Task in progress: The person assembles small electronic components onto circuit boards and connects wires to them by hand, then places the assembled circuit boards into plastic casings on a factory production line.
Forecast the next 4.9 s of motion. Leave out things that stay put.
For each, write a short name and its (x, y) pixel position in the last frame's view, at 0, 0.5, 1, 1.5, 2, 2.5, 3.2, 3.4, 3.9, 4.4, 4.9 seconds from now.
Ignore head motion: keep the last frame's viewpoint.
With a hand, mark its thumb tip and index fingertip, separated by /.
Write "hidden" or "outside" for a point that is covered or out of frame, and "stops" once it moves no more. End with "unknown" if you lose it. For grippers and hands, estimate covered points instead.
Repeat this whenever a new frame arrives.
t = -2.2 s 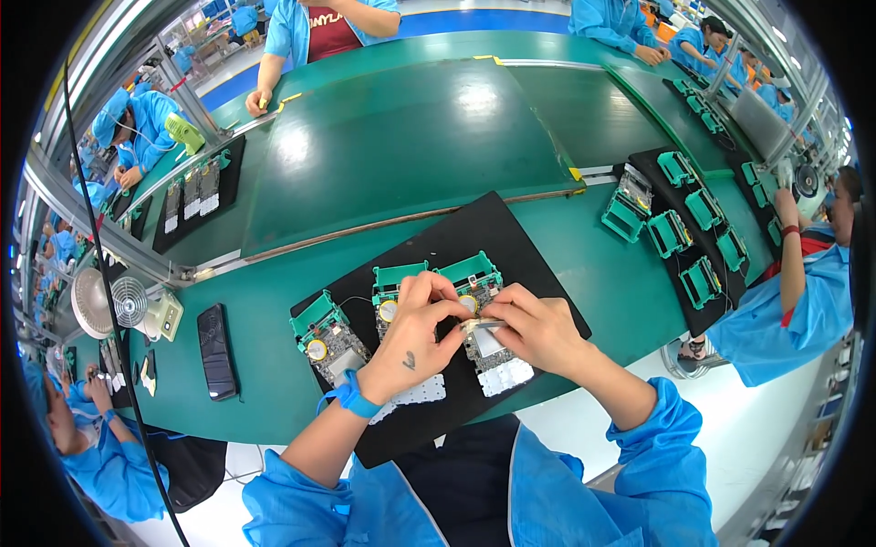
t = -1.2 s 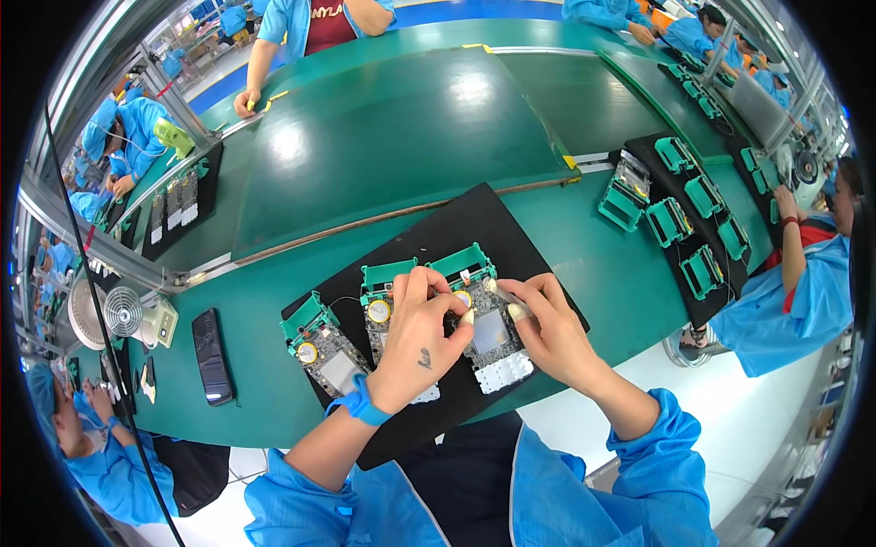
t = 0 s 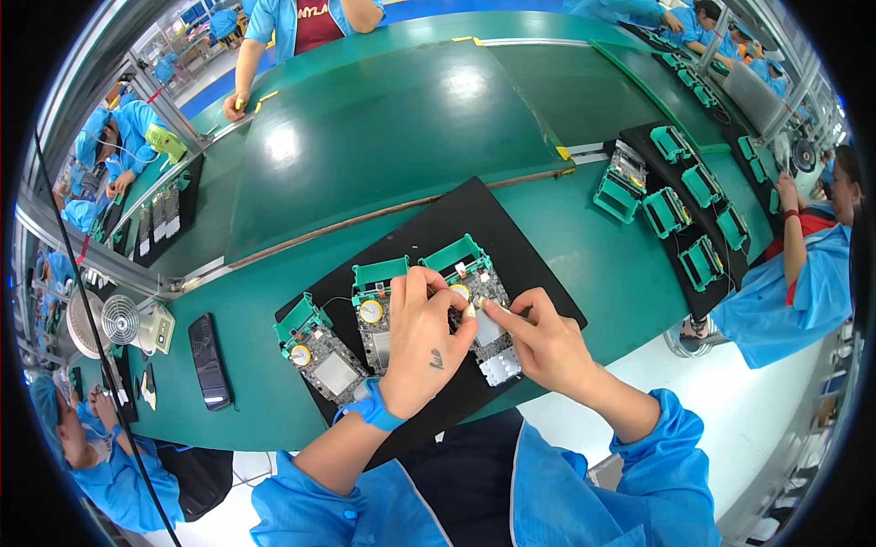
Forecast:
black foam tray with circuit boards: (433, 321) (433, 321) (418, 340) (423, 326) (417, 166) (294, 75) stops
black foam tray with circuit boards: (693, 196) (693, 196) (693, 196) (693, 196) (693, 196) (693, 196) (688, 190) (688, 192) (506, 214) (398, 298) (429, 316)
circuit board with green casing: (731, 226) (731, 226) (731, 226) (731, 226) (731, 226) (731, 226) (731, 226) (731, 226) (563, 222) (418, 340) (400, 354)
circuit board with green casing: (701, 186) (701, 186) (701, 186) (701, 186) (701, 186) (701, 186) (701, 186) (701, 186) (487, 176) (345, 309) (416, 303)
circuit board with green casing: (671, 145) (671, 145) (671, 145) (671, 145) (671, 145) (671, 145) (671, 145) (671, 145) (457, 131) (322, 240) (484, 255)
metal tweezers: (504, 315) (525, 286) (551, 257) (567, 253) (535, 138) (525, 104) (739, 256) (729, 258) (591, 309) (566, 274) (546, 246)
left hand: (464, 318)/(459, 311) (419, 343)/(411, 326) (336, 368)/(314, 329) (295, 366)/(290, 345) (287, 276)/(282, 258) (300, 285)/(296, 269) (305, 278)/(308, 268) (323, 278)/(326, 268) (434, 324)/(446, 305) (337, 379)/(309, 339) (342, 283)/(357, 240)
right hand: (519, 335)/(491, 307) (533, 308)/(530, 279) (539, 269)/(557, 270) (549, 265)/(543, 264) (516, 144)/(513, 152) (510, 119)/(510, 117) (728, 238)/(726, 247) (716, 241)/(710, 249) (568, 298)/(560, 304) (506, 462)/(492, 453) (553, 254)/(555, 242)

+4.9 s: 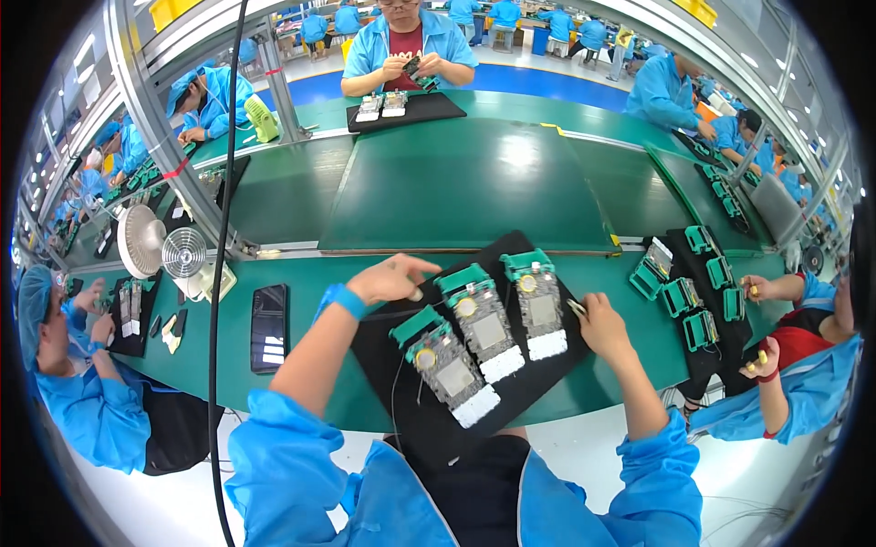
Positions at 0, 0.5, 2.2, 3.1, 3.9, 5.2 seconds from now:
circuit board with green casing: (446, 366) (440, 356) (428, 358) stops
circuit board with green casing: (535, 302) (549, 328) stops
metal tweezers: (578, 309) (537, 352) (435, 347) (453, 361) (452, 357) (445, 368)
left hand: (419, 295)/(437, 266) (394, 364)/(393, 343) (411, 358)/(410, 345) (409, 361)/(407, 353) stops
right hand: (582, 316)/(585, 307) (545, 368)/(536, 351) (439, 355)/(435, 339) (467, 381)/(445, 349) (469, 378)/(446, 348) (461, 387)/(432, 359)

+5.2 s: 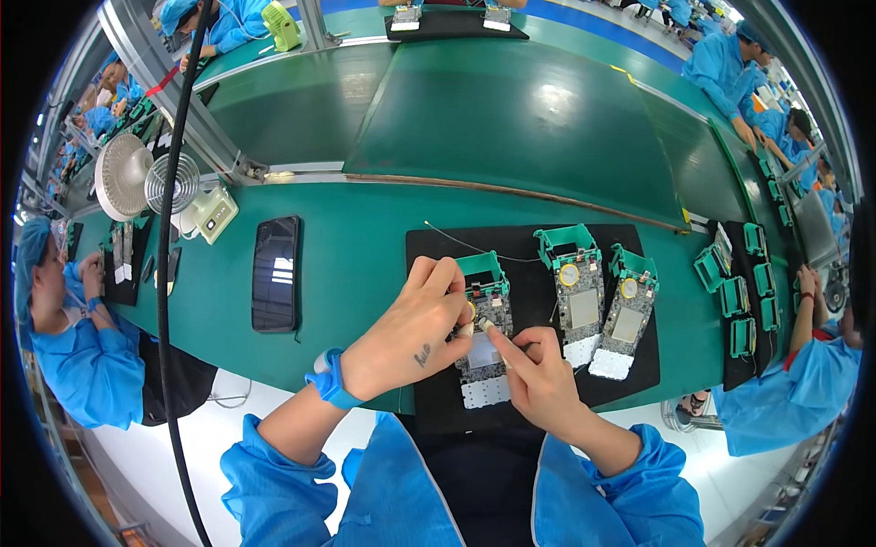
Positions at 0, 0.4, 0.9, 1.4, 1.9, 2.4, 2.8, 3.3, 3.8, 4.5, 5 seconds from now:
circuit board with green casing: (482, 331) (480, 325) (479, 327) (480, 325) (481, 326) (480, 322) (477, 324) (475, 324) (479, 324) (470, 308) (470, 308)
circuit board with green casing: (575, 289) (575, 289) (575, 289) (575, 289) (575, 289) (575, 289) (575, 289) (575, 289) (575, 289) (571, 310) (582, 329)
metal tweezers: (504, 342) (504, 337) (516, 321) (482, 308) (526, 302) (507, 328) (503, 330) (496, 321) (526, 312) (590, 277) (583, 294)
left hand: (460, 336)/(456, 325) (456, 334)/(457, 320) (457, 323)/(454, 311) (462, 323)/(457, 307) (464, 325)/(458, 316) (459, 323)/(458, 314) (455, 319)/(454, 309) (450, 319)/(450, 308) (457, 318)/(455, 307) (545, 303)/(556, 278) (555, 329)/(582, 313)
right hand: (517, 365)/(492, 332) (520, 362)/(489, 329) (506, 330)/(506, 305) (490, 323)/(488, 302) (532, 331)/(525, 293) (517, 352)/(486, 318) (507, 347)/(485, 313) (506, 346)/(479, 313) (536, 332)/(530, 298) (589, 293)/(576, 297) (583, 314)/(570, 310)

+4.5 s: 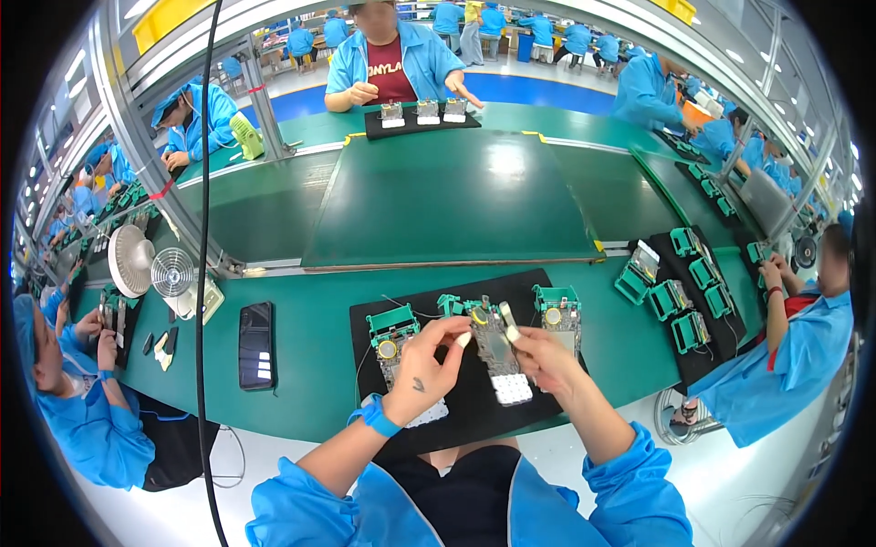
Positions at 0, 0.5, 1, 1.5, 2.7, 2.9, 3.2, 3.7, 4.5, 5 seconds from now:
circuit board with green casing: (493, 347) (497, 358) (491, 359) (480, 366) (485, 366) (484, 366) (481, 364) (460, 334) stops
circuit board with green casing: (560, 321) (560, 321) (560, 321) (560, 321) (560, 321) (560, 321) (560, 321) (558, 337) (549, 354) (539, 365)
metal tweezers: (508, 319) (506, 334) (500, 336) (515, 341) (510, 352) (507, 363) (499, 373) (584, 316) (562, 328) (569, 327)
left hand: (462, 343)/(466, 322) (473, 362)/(485, 342) (464, 354)/(470, 340) (466, 362)/(472, 353) (466, 367)/(466, 357) unknown
right hand: (509, 331)/(499, 337) (509, 350)/(498, 350) (503, 353)/(492, 354) (505, 359)/(506, 341) (515, 367)/(507, 340) (516, 382)/(504, 353) (510, 395)/(488, 365) (568, 333)/(580, 316) (563, 344)/(556, 349) (563, 340)/(553, 347)

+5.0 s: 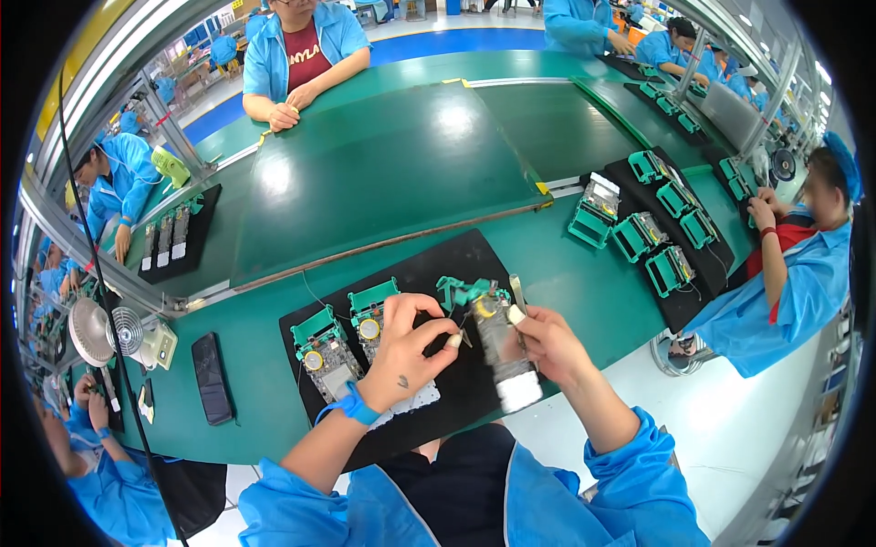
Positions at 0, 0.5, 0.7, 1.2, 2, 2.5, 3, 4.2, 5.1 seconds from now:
black foam tray with circuit boards: (415, 345) (415, 345) (415, 345) (415, 345) (415, 345) (415, 345) (421, 345) (448, 216) (288, 118)
circuit board with green casing: (328, 360) (328, 360) (328, 360) (328, 360) (328, 360) (328, 360) (328, 360) (357, 212) (263, 140)
circuit board with green casing: (379, 325) (379, 325) (379, 325) (379, 325) (379, 325) (379, 325) (379, 325) (409, 207) (289, 141)
circuit board with green casing: (495, 339) (487, 344) (486, 344) (484, 347) (481, 347) (483, 341) (485, 297) (479, 197) (324, 146)
metal tweezers: (517, 294) (504, 325) (493, 335) (513, 309) (507, 354) (508, 343) (532, 266) hidden hidden
left hand: (451, 345)/(454, 333) (463, 343)/(466, 331) (462, 343)/(467, 330) (466, 349)/(465, 337) (468, 356)/(466, 344) (455, 354)/(451, 338) (232, 368)/(196, 362) (315, 283)/(320, 268) (354, 303)/(348, 289)
right hand: (512, 311)/(503, 320) (501, 338)/(503, 314) (502, 342)/(497, 325) (515, 331)/(507, 308) (521, 373)/(496, 349) (522, 356)/(510, 328) (529, 276)/(535, 266) (571, 197)/(562, 205) (713, 228)/(719, 219)

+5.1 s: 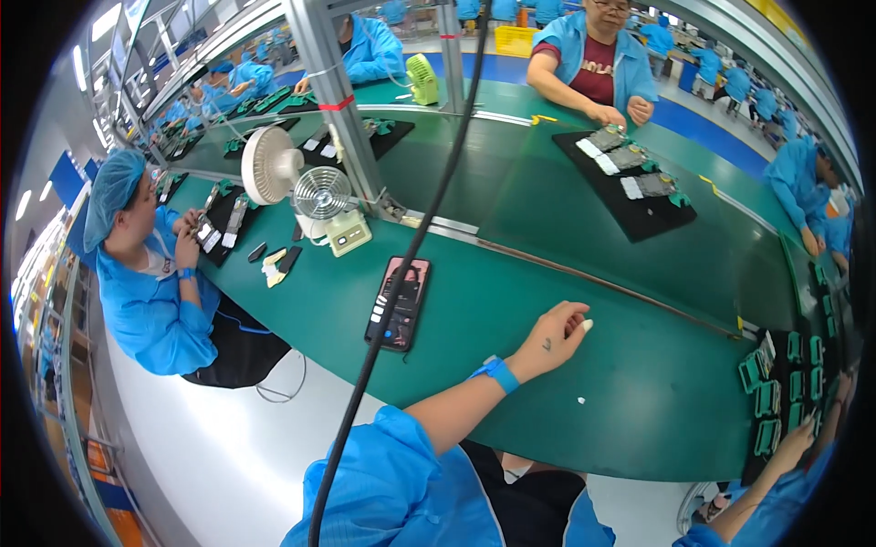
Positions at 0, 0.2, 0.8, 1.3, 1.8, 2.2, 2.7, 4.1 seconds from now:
black foam tray with circuit boards: (835, 390) (835, 390) (835, 390) (823, 393) (825, 410) (827, 402) (694, 350) (611, 397)
circuit board with green casing: hidden hidden (813, 434) (816, 428) (816, 417) (819, 403) (670, 367) (562, 392)
metal tweezers: hidden hidden (782, 464) (800, 455) (797, 451) (784, 444) (643, 421) (611, 380)
left hand: (595, 325)/(595, 310) (592, 324)/(593, 308) (564, 314)/(567, 301) (556, 309)/(560, 301) (566, 310)/(561, 297) (577, 319)/(573, 304) (621, 412)/(622, 390) (535, 403)/(526, 371)
right hand: (807, 428)/(814, 423) (776, 464)/(777, 459) (782, 463)/(779, 470) (804, 441)/(797, 452) (799, 431)/(793, 442) (786, 427)/(787, 427) (625, 430)/(624, 432) (608, 403)/(609, 382)

